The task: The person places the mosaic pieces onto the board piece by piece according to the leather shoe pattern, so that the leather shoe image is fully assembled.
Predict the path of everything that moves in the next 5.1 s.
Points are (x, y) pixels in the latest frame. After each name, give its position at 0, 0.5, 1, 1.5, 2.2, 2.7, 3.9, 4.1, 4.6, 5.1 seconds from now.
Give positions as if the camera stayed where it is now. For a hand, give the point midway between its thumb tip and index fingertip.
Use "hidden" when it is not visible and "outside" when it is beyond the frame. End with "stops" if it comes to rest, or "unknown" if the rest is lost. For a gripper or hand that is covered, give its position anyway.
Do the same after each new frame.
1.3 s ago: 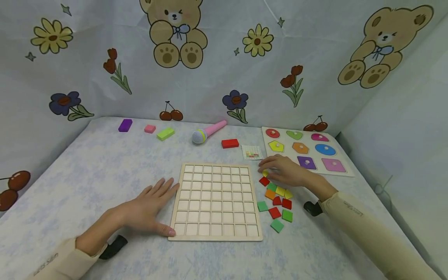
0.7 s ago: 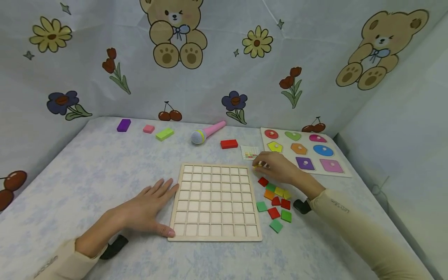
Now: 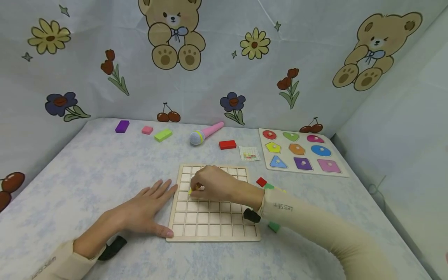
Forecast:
yellow quarter-circle tile: (284, 194) (284, 194) (285, 194) (285, 193) (281, 189) (234, 187) (214, 198) stops
right hand: (195, 196) (196, 204) (241, 190) (285, 196) (283, 191) (237, 187) (216, 199) (224, 199) (275, 193) (282, 196)

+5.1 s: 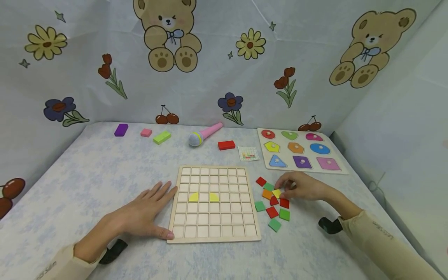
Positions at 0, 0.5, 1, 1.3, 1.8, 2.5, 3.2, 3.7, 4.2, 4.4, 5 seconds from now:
yellow square tile: (277, 193) (271, 189) (212, 203) (203, 207) stops
orange square tile: (267, 194) (267, 194) (267, 194) (267, 194) (267, 194) (263, 193) (259, 191) (204, 200) (190, 209) stops
right hand: (281, 195) (274, 188) (217, 200) (206, 204) (210, 212) (263, 195) (257, 195) (204, 205) (193, 213) (195, 216) (242, 195)

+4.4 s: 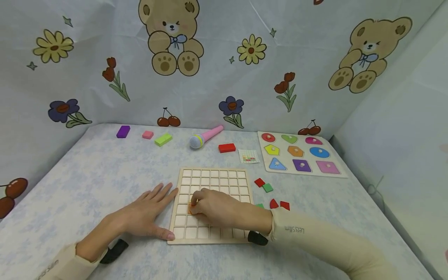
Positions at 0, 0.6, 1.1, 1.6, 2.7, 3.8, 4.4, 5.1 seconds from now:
green square tile: (268, 187) (268, 187) (268, 187) (267, 188) (195, 220) (192, 221) stops
red square tile: (260, 183) (260, 183) (260, 183) (260, 183) (260, 183) (260, 183) (259, 181) (245, 183)
right hand: (195, 217) (242, 197) (272, 190) (272, 190) (199, 224) (239, 208) (263, 183) (250, 186)

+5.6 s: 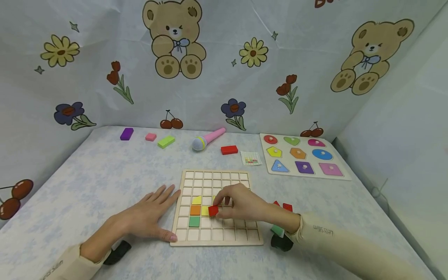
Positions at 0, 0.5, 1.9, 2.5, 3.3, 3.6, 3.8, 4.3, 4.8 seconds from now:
red square tile: (214, 211) (207, 223) stops
red square tile: (288, 207) (288, 207) (287, 209) (286, 207) (240, 205) (222, 219) (219, 222) stops
right hand: (219, 213) (212, 227) (288, 209) (289, 208) (244, 209) (226, 223) (220, 227) (223, 229) (227, 224)

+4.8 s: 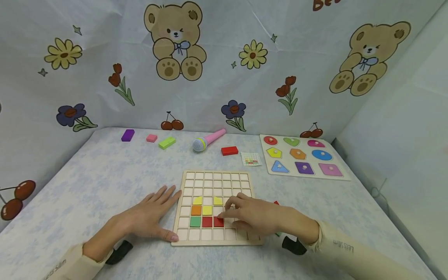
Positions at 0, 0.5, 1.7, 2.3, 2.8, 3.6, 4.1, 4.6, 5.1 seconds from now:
lime green square tile: (287, 220) (287, 220) (252, 215) (230, 222) stops
green square tile: (278, 234) (278, 234) (278, 234) (278, 234) (278, 234) (277, 232) (277, 230) (276, 230) (250, 222)
right hand: (228, 223) (264, 213) (256, 220) (233, 227) (233, 227) (258, 232) (279, 233) (276, 235) (251, 226)

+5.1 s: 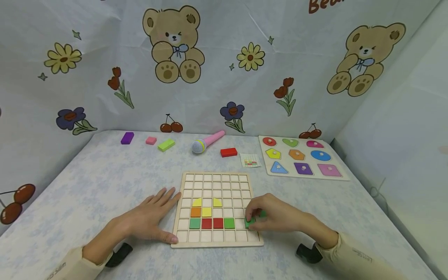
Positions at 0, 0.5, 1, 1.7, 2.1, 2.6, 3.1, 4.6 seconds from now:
green square tile: (249, 222) (238, 223) stops
green square tile: (263, 214) hidden hidden (262, 211) (260, 207) (220, 213) stops
red square tile: (275, 221) (275, 221) (275, 221) (275, 221) (275, 221) (275, 221) hidden (242, 206)
right hand: (251, 227) (240, 228) (247, 230) (267, 212) (263, 210) (224, 215) (223, 218) (245, 210)

